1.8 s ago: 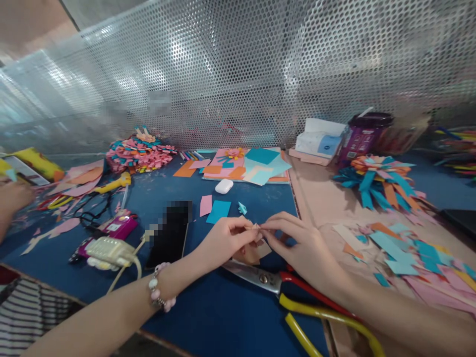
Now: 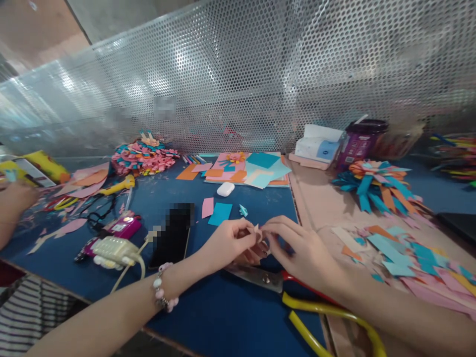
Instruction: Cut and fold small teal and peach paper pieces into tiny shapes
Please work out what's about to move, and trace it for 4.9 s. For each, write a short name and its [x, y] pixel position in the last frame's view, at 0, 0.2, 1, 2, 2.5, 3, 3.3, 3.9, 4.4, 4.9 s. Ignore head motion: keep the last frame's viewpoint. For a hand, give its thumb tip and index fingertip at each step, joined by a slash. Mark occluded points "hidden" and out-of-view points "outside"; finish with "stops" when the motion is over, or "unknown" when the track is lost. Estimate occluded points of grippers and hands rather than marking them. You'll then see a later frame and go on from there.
right hand: [271, 236]/[261, 233] [271, 233]/[263, 235] [269, 229]/[267, 239] [265, 231]/[267, 244] [264, 231]/[268, 244] [265, 234]/[267, 246] [266, 234]/[265, 242] [267, 235]/[265, 243] [267, 237]/[266, 244] [267, 235]/[270, 245]

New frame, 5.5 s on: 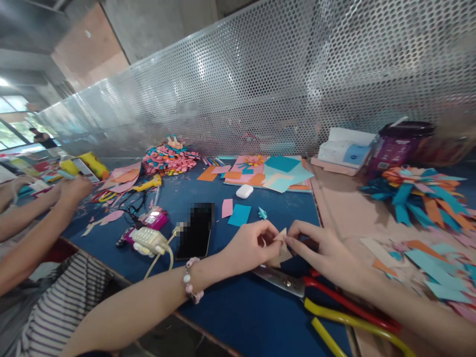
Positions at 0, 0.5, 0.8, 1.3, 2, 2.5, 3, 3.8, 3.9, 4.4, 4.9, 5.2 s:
left hand: [286, 243]/[281, 244] [286, 241]/[281, 245] [286, 243]/[282, 246] [284, 247]/[283, 252] [287, 248]/[282, 254] [282, 238]/[280, 242] [285, 240]/[280, 244] [285, 241]/[281, 244] [285, 240]/[281, 244] [288, 243]/[284, 249] stops
right hand: [287, 236]/[291, 248] [288, 237]/[291, 248] [286, 239]/[292, 249] [292, 246]/[292, 255] [294, 249]/[292, 256] [288, 229]/[286, 236] [285, 234]/[286, 240] [283, 232]/[287, 240] [284, 230]/[288, 240] [285, 238]/[294, 255] [287, 237]/[301, 255] [288, 240]/[297, 257]

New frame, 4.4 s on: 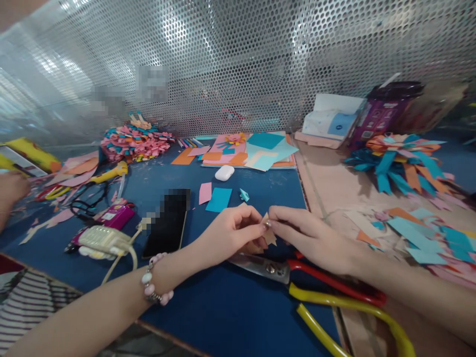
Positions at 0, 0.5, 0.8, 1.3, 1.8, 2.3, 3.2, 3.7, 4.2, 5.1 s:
left hand: [270, 226]/[266, 233] [270, 232]/[264, 234] [270, 232]/[264, 236] [266, 224]/[266, 218] [268, 222]/[266, 222] stops
right hand: [267, 221]/[277, 239] [269, 220]/[285, 239] [269, 223]/[281, 241] [273, 226]/[277, 235] [270, 224]/[279, 234] [269, 225]/[279, 235] [267, 226]/[277, 235] [272, 225]/[280, 236] stops

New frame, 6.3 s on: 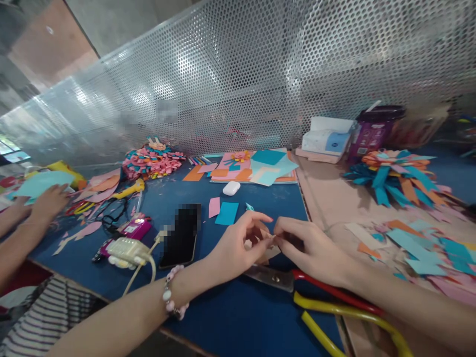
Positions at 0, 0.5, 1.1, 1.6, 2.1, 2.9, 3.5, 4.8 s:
small peach paper piece: [272, 240] [271, 239] [267, 231] [266, 232] [271, 230] [270, 227] stops
left hand: [274, 240]/[272, 223] [273, 241]/[268, 208] [270, 235]/[258, 203] [270, 236]/[259, 204] [268, 233]/[270, 236] [264, 232]/[268, 233] [263, 232]/[266, 235] [265, 230]/[268, 231]
right hand: [280, 240]/[280, 248] [277, 234]/[282, 248] [276, 238]/[275, 242] [274, 237]/[276, 243] [274, 229]/[281, 242] [272, 229]/[275, 234] [272, 228]/[271, 233] [272, 223]/[272, 231]

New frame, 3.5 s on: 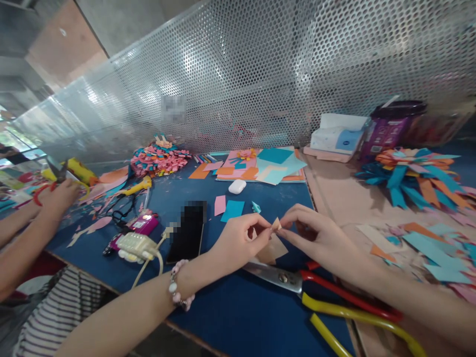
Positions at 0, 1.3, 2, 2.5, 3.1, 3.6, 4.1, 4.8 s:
small peach paper piece: [276, 226] [277, 224] [277, 230] [274, 225] [276, 230] [276, 230] [276, 229] [280, 238]
left hand: [270, 231]/[274, 234] [273, 229]/[276, 230] [278, 234]/[278, 230] [276, 229]/[274, 221] [278, 234]/[275, 228] [277, 235]/[275, 228] [276, 234]/[276, 228] [279, 240]/[278, 238]
right hand: [280, 227]/[279, 232] [280, 222]/[280, 230] [280, 227]/[283, 235] [282, 228]/[277, 225] [284, 230]/[280, 229] [286, 231]/[282, 230] [287, 230]/[282, 228] [289, 236]/[284, 243]

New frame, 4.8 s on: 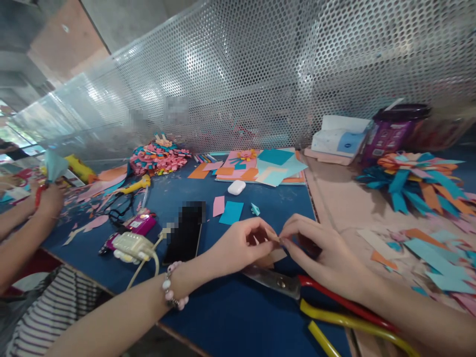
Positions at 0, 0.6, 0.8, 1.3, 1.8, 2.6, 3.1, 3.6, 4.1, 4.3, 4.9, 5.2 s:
small peach paper piece: [278, 242] [276, 236] [274, 238] [274, 236] [275, 235] [274, 237] [275, 235] [273, 229] [274, 231] [276, 235] [277, 244] [276, 246]
left hand: [277, 244]/[276, 242] [278, 241]/[276, 244] [278, 245]/[278, 245] [276, 247]/[280, 247] [271, 243]/[279, 244] [272, 236]/[275, 236] [285, 236]/[293, 250] [279, 234]/[291, 242] [277, 228]/[285, 244] [281, 237]/[286, 253] [280, 241]/[288, 261] [282, 246]/[285, 264]
right hand: [287, 241]/[283, 247] [286, 236]/[281, 238] [285, 239]/[278, 238] [285, 237]/[278, 238] [286, 237]/[278, 236] [285, 236]/[277, 238] [289, 239]/[282, 236] [288, 245]/[281, 244] [295, 231]/[284, 225] [285, 231]/[276, 230] [281, 239]/[281, 247] [281, 243]/[289, 255]

